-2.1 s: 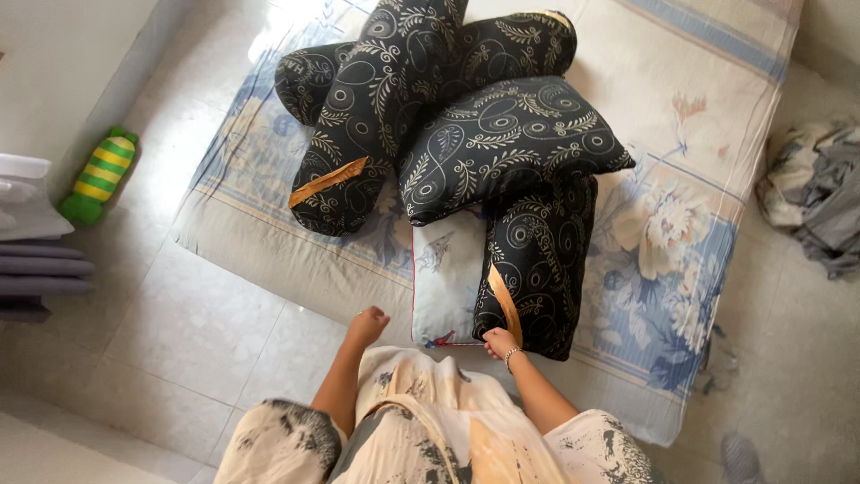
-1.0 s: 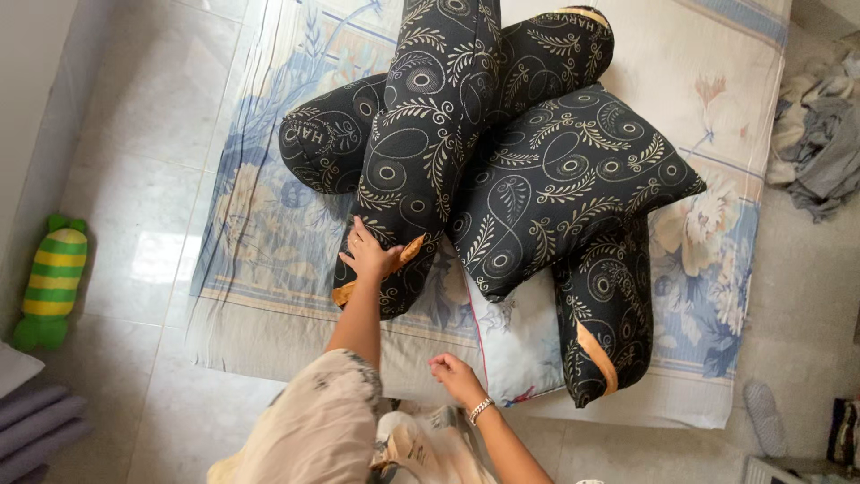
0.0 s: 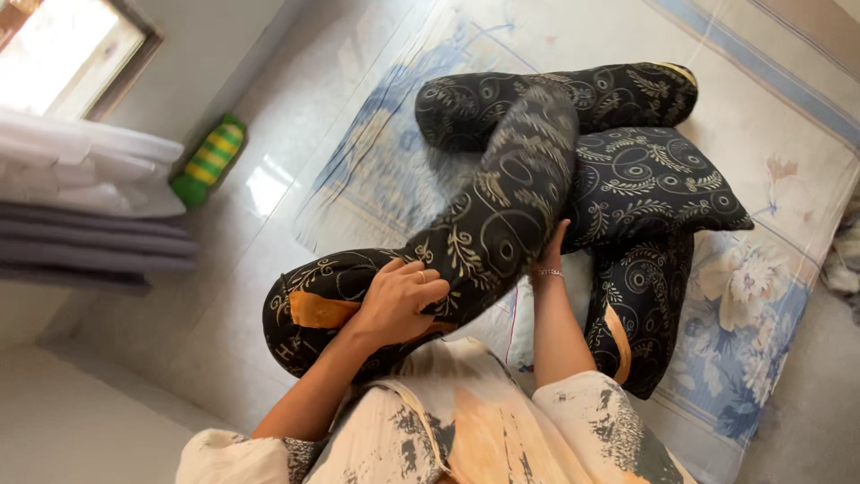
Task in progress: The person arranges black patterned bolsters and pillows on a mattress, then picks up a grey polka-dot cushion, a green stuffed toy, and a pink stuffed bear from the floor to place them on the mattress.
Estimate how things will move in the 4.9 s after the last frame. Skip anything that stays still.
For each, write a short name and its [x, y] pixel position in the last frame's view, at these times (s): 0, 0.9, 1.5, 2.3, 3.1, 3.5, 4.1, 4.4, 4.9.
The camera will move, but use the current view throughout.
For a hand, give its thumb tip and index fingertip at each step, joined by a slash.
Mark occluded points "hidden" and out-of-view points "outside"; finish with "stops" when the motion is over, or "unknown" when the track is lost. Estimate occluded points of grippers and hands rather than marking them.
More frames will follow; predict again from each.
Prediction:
black patterned bolster with orange ribbon: [457, 249] [270, 137] [282, 27] outside outside [544, 14] outside outside outside
black patterned bolster with pale gold ribbon: [571, 97] [571, 97] [571, 97] [571, 97] [556, 125] [545, 140] [514, 116] [527, 96] [546, 38]
left hand: [426, 314]/[432, 300] [140, 180]/[127, 145] [160, 53]/[143, 26] outside [439, 28]/[453, 10] [448, 38]/[417, 23] outside outside outside
right hand: [568, 219]/[529, 210] [384, 141]/[385, 144] [390, 55]/[401, 58] outside [482, 89]/[491, 119] [477, 105]/[494, 139] [459, 89]/[474, 110] [481, 54]/[492, 76] outside

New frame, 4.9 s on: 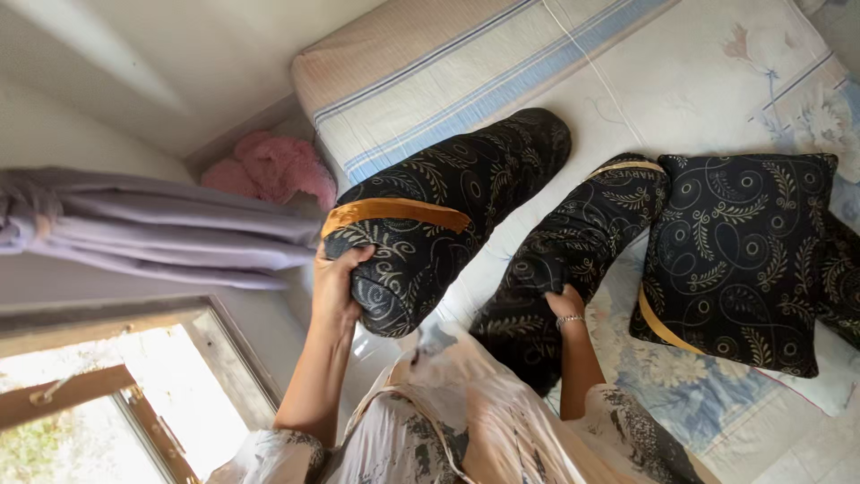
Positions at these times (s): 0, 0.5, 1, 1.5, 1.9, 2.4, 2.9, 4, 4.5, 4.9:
black patterned bolster with orange ribbon: [437, 208] [335, 61] outside outside outside outside outside outside stops
black patterned bolster with pale gold ribbon: [564, 262] [540, 204] [499, 167] [456, 144] [457, 137] [451, 144] [450, 146] [398, 133] [447, 24] outside
left hand: [372, 252]/[360, 225] [261, 63]/[246, 28] outside outside [392, 4]/outside outside outside outside/[329, 7] outside outside
right hand: [545, 290]/[566, 285] [492, 189]/[512, 190] [460, 135]/[473, 144] [398, 114]/[410, 126] [392, 103]/[401, 116] [385, 111]/[392, 126] [398, 100]/[405, 116] [451, 116]/[446, 131] outside outside

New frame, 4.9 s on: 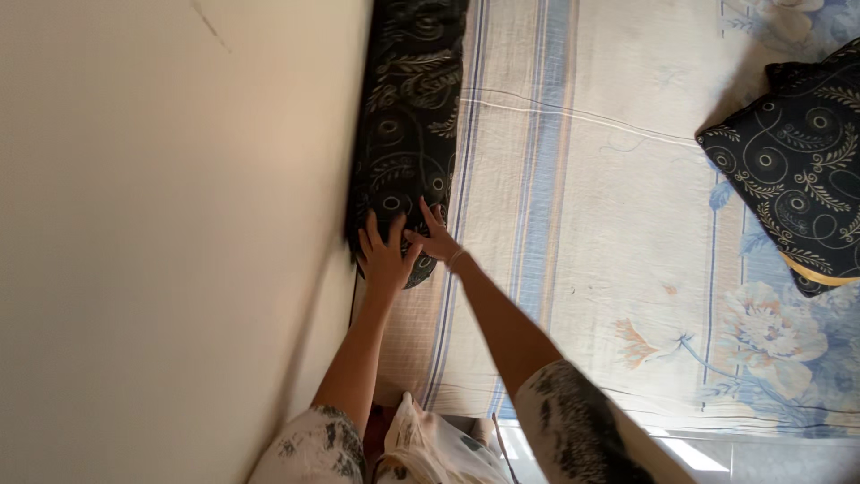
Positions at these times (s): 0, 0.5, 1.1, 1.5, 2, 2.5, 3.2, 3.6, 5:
black patterned bolster with pale gold ribbon: [410, 128] [407, 131] [401, 148] [395, 152] [380, 142] [380, 142] [380, 142] [380, 142] hidden
left hand: [421, 244]/[392, 210] [394, 244]/[377, 224] [410, 292]/[375, 257] [442, 291]/[414, 255] outside outside outside outside outside
right hand: [406, 227]/[423, 195] [412, 241]/[427, 204] [429, 278]/[439, 248] [499, 315]/[504, 289] [649, 409]/[660, 380] [692, 456]/[699, 435] [762, 447]/[764, 430] [805, 424]/[807, 406] outside

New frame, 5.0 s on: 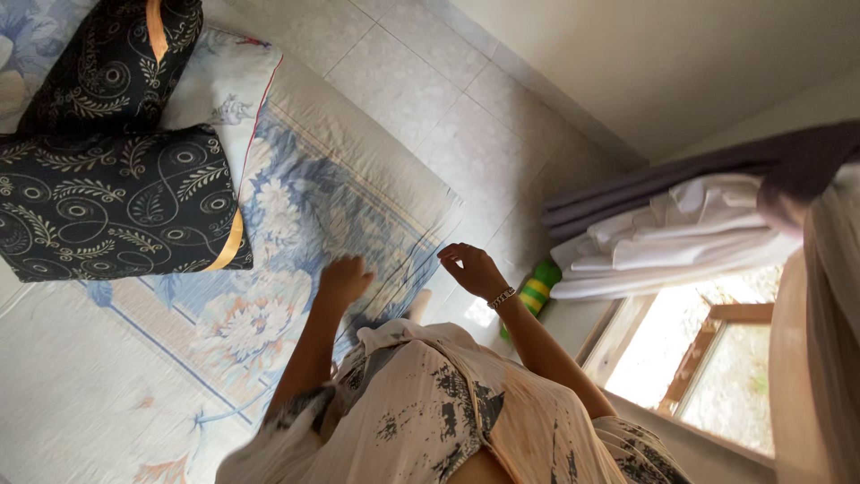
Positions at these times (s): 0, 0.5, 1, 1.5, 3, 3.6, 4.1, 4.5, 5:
black patterned pillow with gold ribbon: [121, 202] [121, 202] [121, 202] [121, 202] [121, 202] [92, 176] [110, 95] [106, 33] [83, 2]
black patterned pillow with orange ribbon: [114, 65] [114, 65] [114, 65] [114, 65] [114, 65] [76, 58] outside outside outside
left hand: [374, 275]/[358, 268] [465, 161]/[450, 153] [465, 139]/[449, 143] [407, 59]/[393, 69] [218, 149]/[248, 155] [152, 128]/[165, 102] [156, 37]/[164, 26] outside outside
right hand: [444, 259]/[440, 256] [490, 138]/[485, 137] [496, 75]/[492, 81] [422, 4]/[420, 11] [177, 1]/[197, 10] outside outside outside outside

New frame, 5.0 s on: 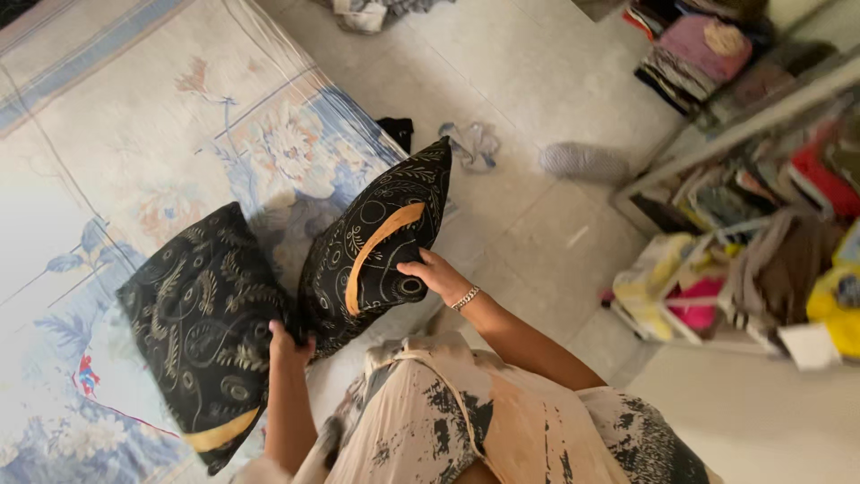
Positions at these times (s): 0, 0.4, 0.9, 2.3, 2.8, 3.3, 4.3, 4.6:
black patterned pillow with gold ribbon: [208, 336] [284, 248] [317, 236] [287, 164] [278, 163] [110, 232] [100, 178] [100, 178]
black patterned pillow with orange ribbon: [376, 249] [400, 180] [452, 83] outside outside outside outside outside
left hand: [269, 314]/[295, 315] [320, 242]/[338, 241] [368, 229]/[384, 212] [277, 52]/[282, 52] [236, 33]/[262, 54] outside/[46, 53] outside outside
right hand: [402, 267]/[396, 262] [427, 178]/[420, 176] [470, 74]/[459, 74] outside outside outside outside outside

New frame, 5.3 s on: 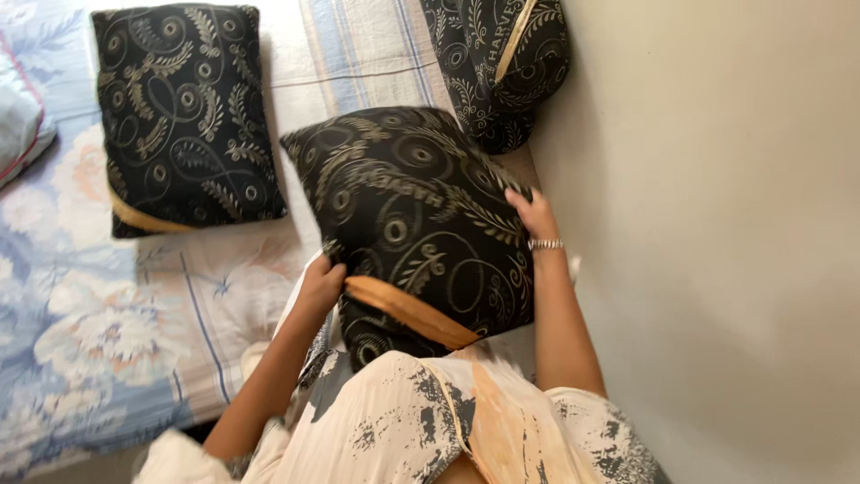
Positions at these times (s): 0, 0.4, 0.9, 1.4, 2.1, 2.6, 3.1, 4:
black patterned pillow with gold ribbon: [188, 118] [188, 118] [188, 118] [183, 116] [186, 112] [330, 32] [342, 35] [409, 48]
black patterned pillow with orange ribbon: [417, 229] [330, 54] outside outside outside outside outside hidden
left hand: [340, 268]/[347, 265] [289, 183]/[316, 187] [368, 70]/[365, 75] [214, 126]/[158, 114] [176, 63]/[174, 81] [269, 16]/[271, 25] [318, 107]/[315, 113] [294, 169]/[300, 169]
right hand: [508, 191]/[508, 191] [391, 76]/[407, 64] outside [417, 35]/outside [334, 129]/[357, 124] [393, 41]/[398, 27] [368, 31]/[381, 21] [303, 129]/[302, 114]

